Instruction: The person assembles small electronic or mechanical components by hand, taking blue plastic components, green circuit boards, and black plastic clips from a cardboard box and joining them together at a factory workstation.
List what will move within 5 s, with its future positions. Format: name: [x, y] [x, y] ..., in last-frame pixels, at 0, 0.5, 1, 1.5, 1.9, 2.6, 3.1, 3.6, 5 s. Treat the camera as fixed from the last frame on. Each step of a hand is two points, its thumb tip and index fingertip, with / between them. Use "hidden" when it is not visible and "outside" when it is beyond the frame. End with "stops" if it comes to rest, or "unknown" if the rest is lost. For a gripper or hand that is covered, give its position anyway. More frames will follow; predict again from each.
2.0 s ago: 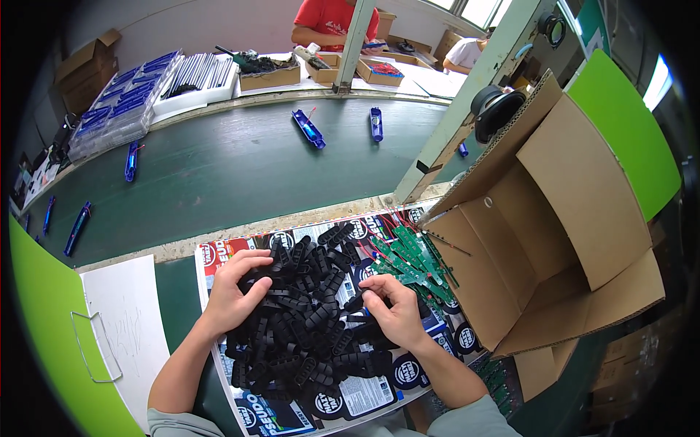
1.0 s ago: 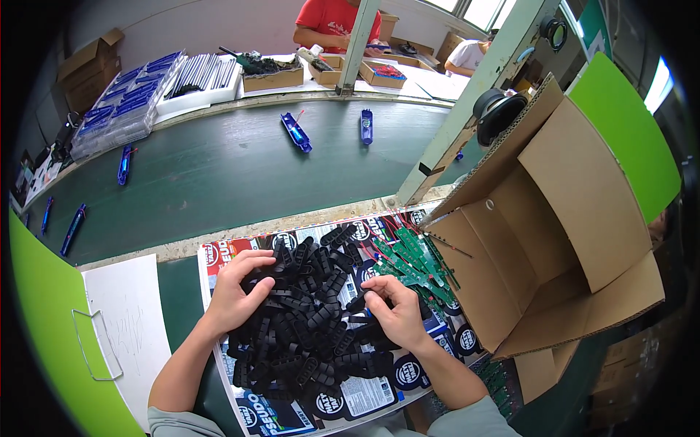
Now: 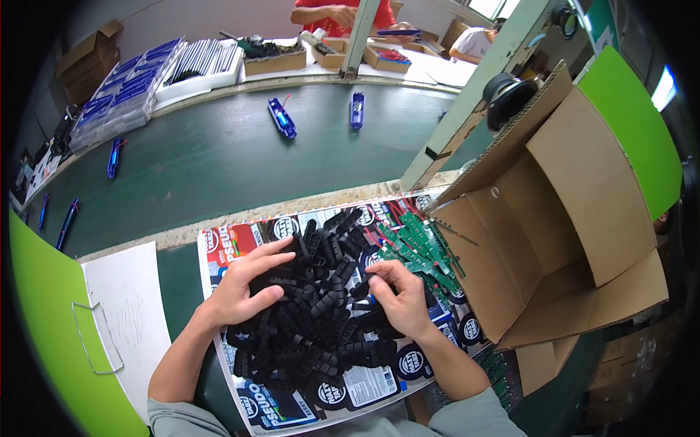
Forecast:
blue plastic housing: [357, 110] [357, 110] [357, 110] [357, 110] [336, 112] [328, 139] [395, 255] [414, 272] [358, 305]
black plastic clip: [362, 288] [364, 284] [363, 282] [358, 283] [356, 289] [357, 279] [386, 257] [390, 262] [334, 273]
left hand: [282, 293]/[292, 254] [278, 290]/[287, 255] [257, 251]/[267, 233] [272, 205]/[277, 196] [328, 113]/[310, 106] [297, 158]/[303, 149] [357, 267]/[357, 249] [371, 269]/[363, 266] [322, 294]/[326, 286]
right hand: [373, 280]/[369, 271] [374, 279]/[370, 270] [372, 274]/[369, 267] [367, 277]/[366, 270] [366, 285]/[363, 275] [365, 278]/[365, 269] [400, 255]/[410, 247] [399, 259]/[419, 250] [412, 216]/[407, 213]

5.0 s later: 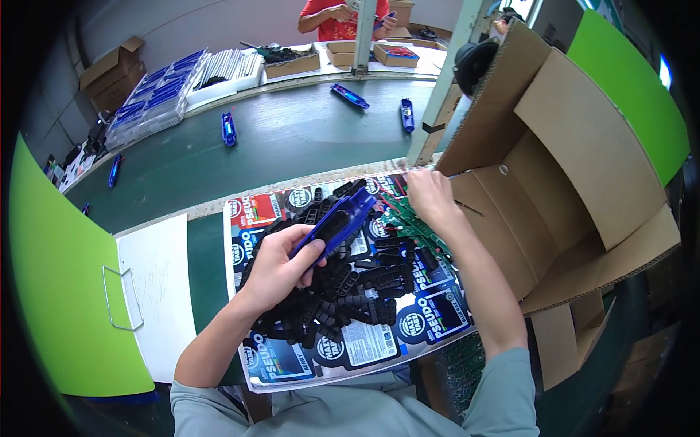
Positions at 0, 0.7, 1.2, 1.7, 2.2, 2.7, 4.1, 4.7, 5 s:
blue plastic housing: [334, 226] [351, 229] [354, 238] [361, 237] [373, 228] [303, 170] [210, 165] stops
blue plastic housing: [407, 115] [407, 115] [407, 115] [407, 115] [407, 115] [407, 115] [354, 110] [337, 143] [349, 212]
black plastic clip: [332, 226] [360, 213] [365, 216] hidden hidden hidden hidden hidden hidden
black plastic clip: hidden hidden hidden hidden hidden hidden hidden [355, 233] [383, 217]
green circuit board with wires: hidden [367, 238] [353, 251] [354, 248] [373, 225] [304, 166] [211, 163] stops
left hand: [321, 243]/[327, 239] [337, 225]/[362, 237] [338, 231]/[369, 235] [345, 230]/[373, 236] [360, 246]/[372, 242] [293, 184]/[302, 184] [348, 120]/[338, 113] [320, 163]/[325, 155] [328, 236]/[333, 215]
right hand: [416, 189]/[412, 187] [411, 208]/[411, 183] [389, 225]/[391, 199] [386, 225]/[388, 202] [374, 221]/[411, 170] [370, 224]/[374, 210] [343, 271]/[351, 262] [371, 234]/[367, 224] [396, 215]/[402, 202]

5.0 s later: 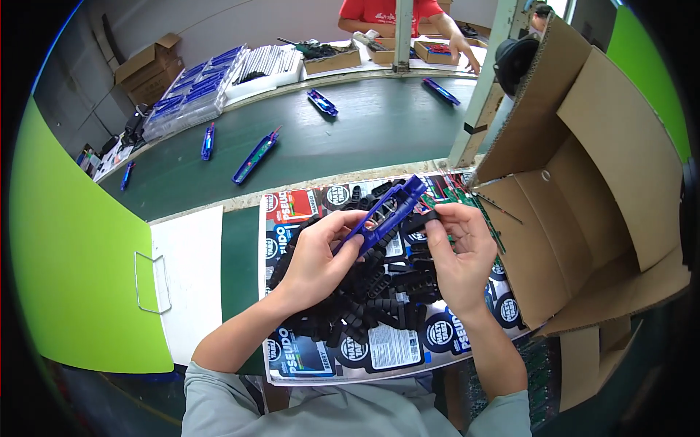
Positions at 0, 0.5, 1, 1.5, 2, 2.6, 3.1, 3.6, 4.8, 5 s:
blue plastic housing: [382, 216] [410, 244] [396, 231] [388, 240] [387, 240] [389, 244] [392, 245] [397, 247] [296, 151] [298, 147]
black plastic clip: [419, 222] [414, 239] [388, 223] [385, 232] [394, 230] [400, 223] hidden hidden hidden hidden
green circuit board with wires: hidden hidden hidden [454, 231] [459, 233] [382, 259] [379, 259] [391, 250] [297, 150] [299, 145]
left hand: [362, 238]/[369, 216] [395, 254]/[395, 241] [374, 235]/[378, 223] [374, 245]/[377, 233] [386, 245]/[390, 233] [375, 233]/[393, 222] [381, 232]/[398, 224] [384, 234]/[403, 225] [287, 158]/[288, 151] [289, 153]/[288, 148]
right hand: [432, 221]/[439, 207] [421, 241]/[440, 224] [469, 203]/[473, 193] [451, 233]/[458, 220] [477, 209]/[479, 186] [411, 242]/[420, 223] [409, 238]/[416, 219] [413, 232]/[425, 211] [382, 280]/[387, 263] [385, 279]/[391, 263]

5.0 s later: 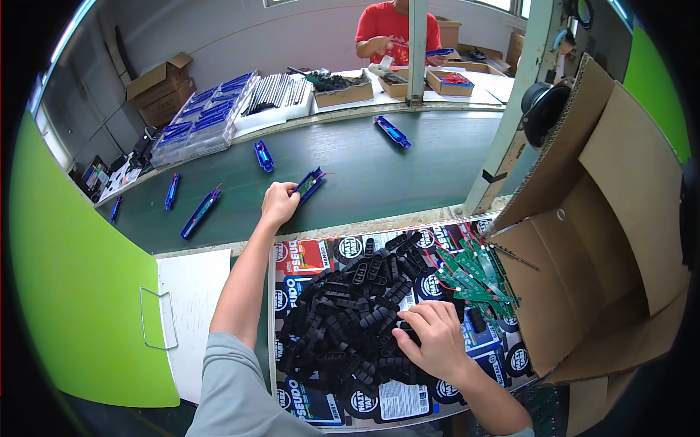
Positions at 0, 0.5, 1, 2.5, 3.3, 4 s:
blue plastic housing: [305, 189] [255, 228] stops
green circuit board with wires: [306, 187] [286, 205] stops
left hand: [296, 193]/[295, 187] [300, 253]/[301, 241] [319, 287]/[329, 267] [309, 274]/[321, 258] [325, 294]/[331, 272] [306, 271]/[315, 255]
right hand: [394, 333]/[401, 316] [393, 341]/[401, 323] [417, 349]/[434, 317] [377, 347]/[399, 308] [381, 359]/[401, 318] [506, 399]/[512, 398]

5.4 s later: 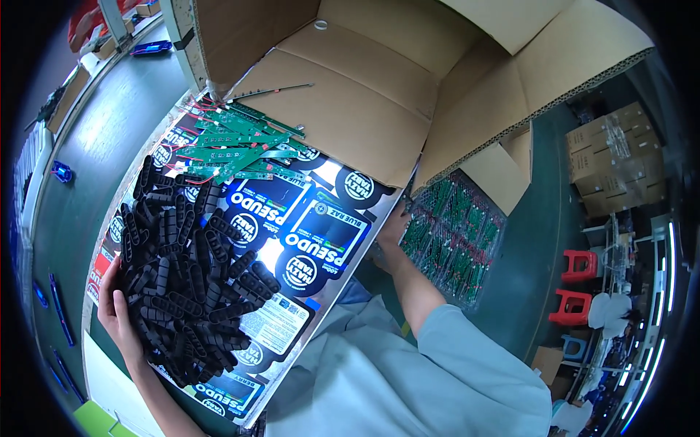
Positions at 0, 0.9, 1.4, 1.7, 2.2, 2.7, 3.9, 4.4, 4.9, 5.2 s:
bunch of green circuit boards: hidden hidden hidden hidden hidden [450, 241] [439, 247] [451, 262] [438, 289] [246, 156]
left hand: [115, 287]/[113, 261] [113, 291]/[111, 266] [131, 294]/[123, 269] [119, 296]/[113, 270] [112, 290]/[111, 265] [106, 290]/[107, 264] [107, 292]/[107, 268] [109, 288]/[109, 265] [128, 284]/[123, 263] [130, 286]/[123, 265]
right hand: [376, 219]/[405, 201] [410, 237]/[427, 230] [407, 237]/[430, 231] [398, 235]/[424, 225] [404, 238]/[423, 238] [438, 244]/[458, 242] [427, 255]/[451, 252] [443, 256]/[450, 246] [454, 327]/[422, 285] [283, 194]/[254, 130]

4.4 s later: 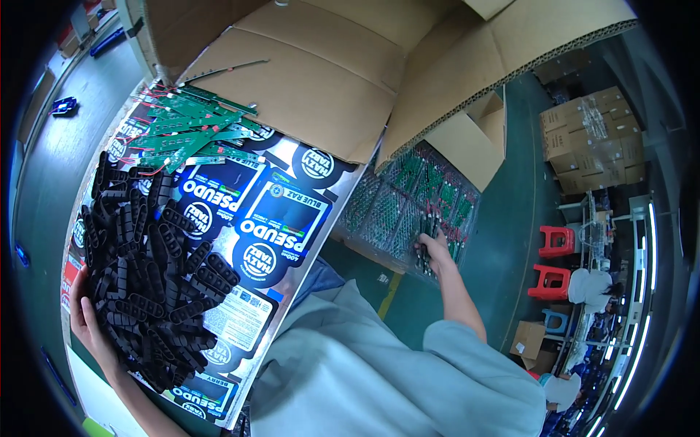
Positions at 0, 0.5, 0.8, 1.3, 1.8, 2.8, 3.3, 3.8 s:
bunch of green circuit boards: [428, 243] [414, 276] [200, 141] [185, 131] [194, 132] stops
left hand: [82, 295]/[80, 270] [97, 289]/[91, 267] [99, 290]/[91, 269] [100, 287]/[94, 265] [75, 286]/[75, 262] [94, 291]/[89, 269] [69, 291]/[68, 265] unknown
right hand: [419, 237]/[426, 227] [432, 316]/[396, 271] [238, 180]/[207, 112] [198, 145]/[194, 85] [464, 213]/[467, 212] [443, 259]/[456, 261] [434, 262]/[437, 262] [438, 264]/[445, 262]

